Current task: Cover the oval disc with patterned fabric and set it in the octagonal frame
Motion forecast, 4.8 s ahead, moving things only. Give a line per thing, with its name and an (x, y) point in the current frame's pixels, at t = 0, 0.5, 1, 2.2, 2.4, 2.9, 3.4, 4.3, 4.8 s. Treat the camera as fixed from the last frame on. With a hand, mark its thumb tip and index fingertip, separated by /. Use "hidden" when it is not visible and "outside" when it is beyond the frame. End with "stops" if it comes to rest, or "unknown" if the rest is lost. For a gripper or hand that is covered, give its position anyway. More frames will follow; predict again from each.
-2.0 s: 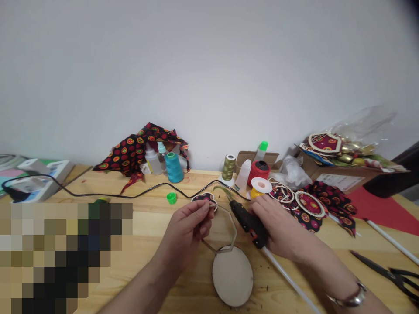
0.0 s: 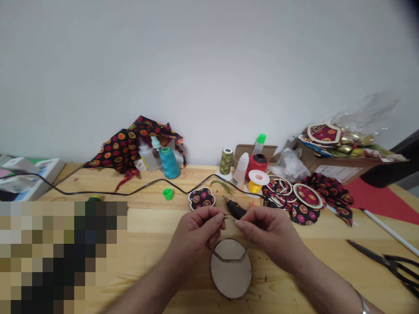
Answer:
right hand: (236, 222)/(243, 233) (235, 222)/(244, 233) (236, 223)/(243, 234) (235, 222)/(235, 225) (236, 221)/(235, 226) (236, 222)/(236, 228) stops

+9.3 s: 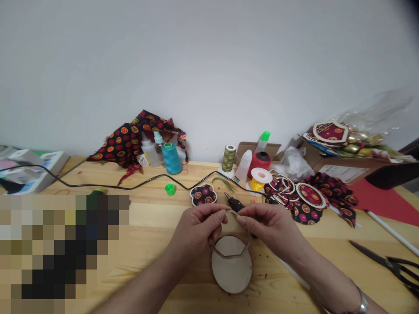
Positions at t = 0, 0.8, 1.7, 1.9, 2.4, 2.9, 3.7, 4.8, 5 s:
thin wooden octagonal frame: (230, 234) (232, 231) (235, 234) (235, 234) (233, 229) (226, 224) (219, 212) (232, 230) (232, 231)
black hot glue gun: (240, 209) (240, 209) (240, 209) (240, 209) (240, 209) (246, 216) (335, 175) (270, 204) (270, 204)
left hand: (230, 211)/(231, 211) (229, 208)/(227, 212) (230, 213)/(230, 218) (231, 214)/(230, 219) (226, 206)/(224, 213) (218, 200)/(218, 203) (207, 194)/(207, 197) (230, 211)/(227, 211) (231, 212)/(228, 213)
right hand: (238, 218)/(234, 220) (239, 216)/(236, 218) (240, 215)/(238, 218) (239, 215)/(237, 217) (259, 196)/(256, 207) (265, 215)/(245, 202) (282, 186)/(283, 177) (242, 209)/(252, 215) (242, 209)/(252, 213)

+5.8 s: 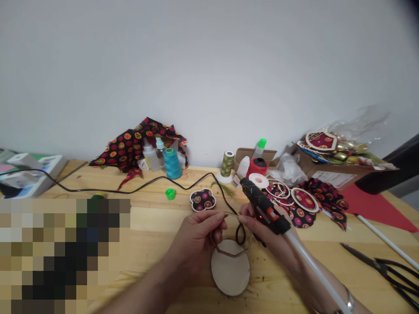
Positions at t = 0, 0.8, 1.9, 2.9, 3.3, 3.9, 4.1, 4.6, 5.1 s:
thin wooden octagonal frame: (232, 235) (231, 234) (223, 221) (218, 217) (217, 217) (217, 217) (217, 217) (218, 216) (215, 209)
black hot glue gun: (265, 208) (265, 209) (270, 219) (244, 243) (243, 244) (243, 243) (243, 243) (253, 243) (270, 221)
left hand: (229, 215)/(226, 218) (229, 214)/(226, 218) (220, 203)/(219, 204) (216, 202)/(216, 201) (214, 200)/(215, 200) (215, 201)/(216, 201) (215, 200)/(215, 202) (214, 200)/(216, 201) (216, 206)/(218, 196)
right hand: (240, 215)/(250, 219) (239, 215)/(249, 219) (248, 215)/(252, 213) (240, 243)/(240, 241) (240, 242)/(243, 244) (240, 240)/(242, 242) (239, 240)/(241, 241) (241, 238)/(244, 239) (249, 219)/(254, 226)

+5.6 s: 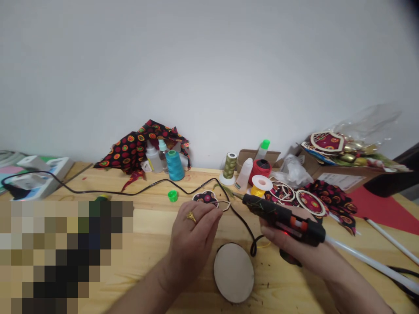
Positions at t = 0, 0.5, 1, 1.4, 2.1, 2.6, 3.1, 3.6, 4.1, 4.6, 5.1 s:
thin wooden octagonal frame: (216, 208) (235, 240) (218, 249) (217, 248) (233, 257) (229, 247) (215, 225) stops
black hot glue gun: (283, 222) (277, 208) (262, 219) (261, 219) (260, 224) (272, 215) (264, 235) stops
left hand: (218, 216)/(230, 211) (228, 216)/(224, 214) (238, 226)/(243, 222) (243, 233)/(242, 233) (229, 220)/(252, 235) (223, 217)/(249, 224) (205, 201)/(227, 203) (207, 203)/(230, 202) stops
right hand: (261, 227)/(270, 236) (256, 211)/(256, 214) (236, 235)/(243, 228) (234, 231)/(244, 232) (245, 232)/(248, 230) (249, 218)/(251, 215) (243, 239)/(257, 245) (240, 242)/(259, 247) stops

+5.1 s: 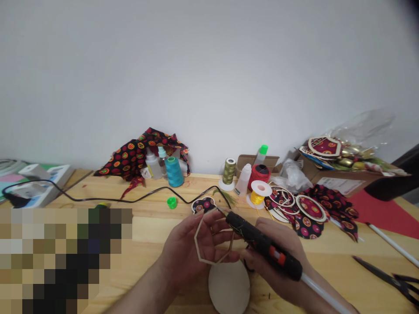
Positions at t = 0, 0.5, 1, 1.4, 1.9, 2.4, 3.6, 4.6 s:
thin wooden octagonal frame: (213, 235) (213, 236) (214, 237) (215, 237) (216, 237) (218, 239) (216, 234) (186, 212)
black hot glue gun: (264, 245) (265, 245) (265, 244) (266, 244) (268, 245) (267, 244) (255, 251) (278, 217)
left hand: (206, 213)/(229, 210) (206, 212)/(228, 212) (208, 216)/(227, 214) (210, 220)/(229, 215) (212, 222)/(230, 215) (217, 225)/(232, 215) (209, 207)/(227, 212) (171, 193)/(199, 189)
right hand: (240, 251)/(258, 257) (242, 249)/(260, 256) (243, 247)/(260, 254) (243, 246)/(261, 255) (243, 248)/(262, 255) (246, 247)/(263, 254) (243, 247)/(251, 245) (262, 222)/(263, 219)

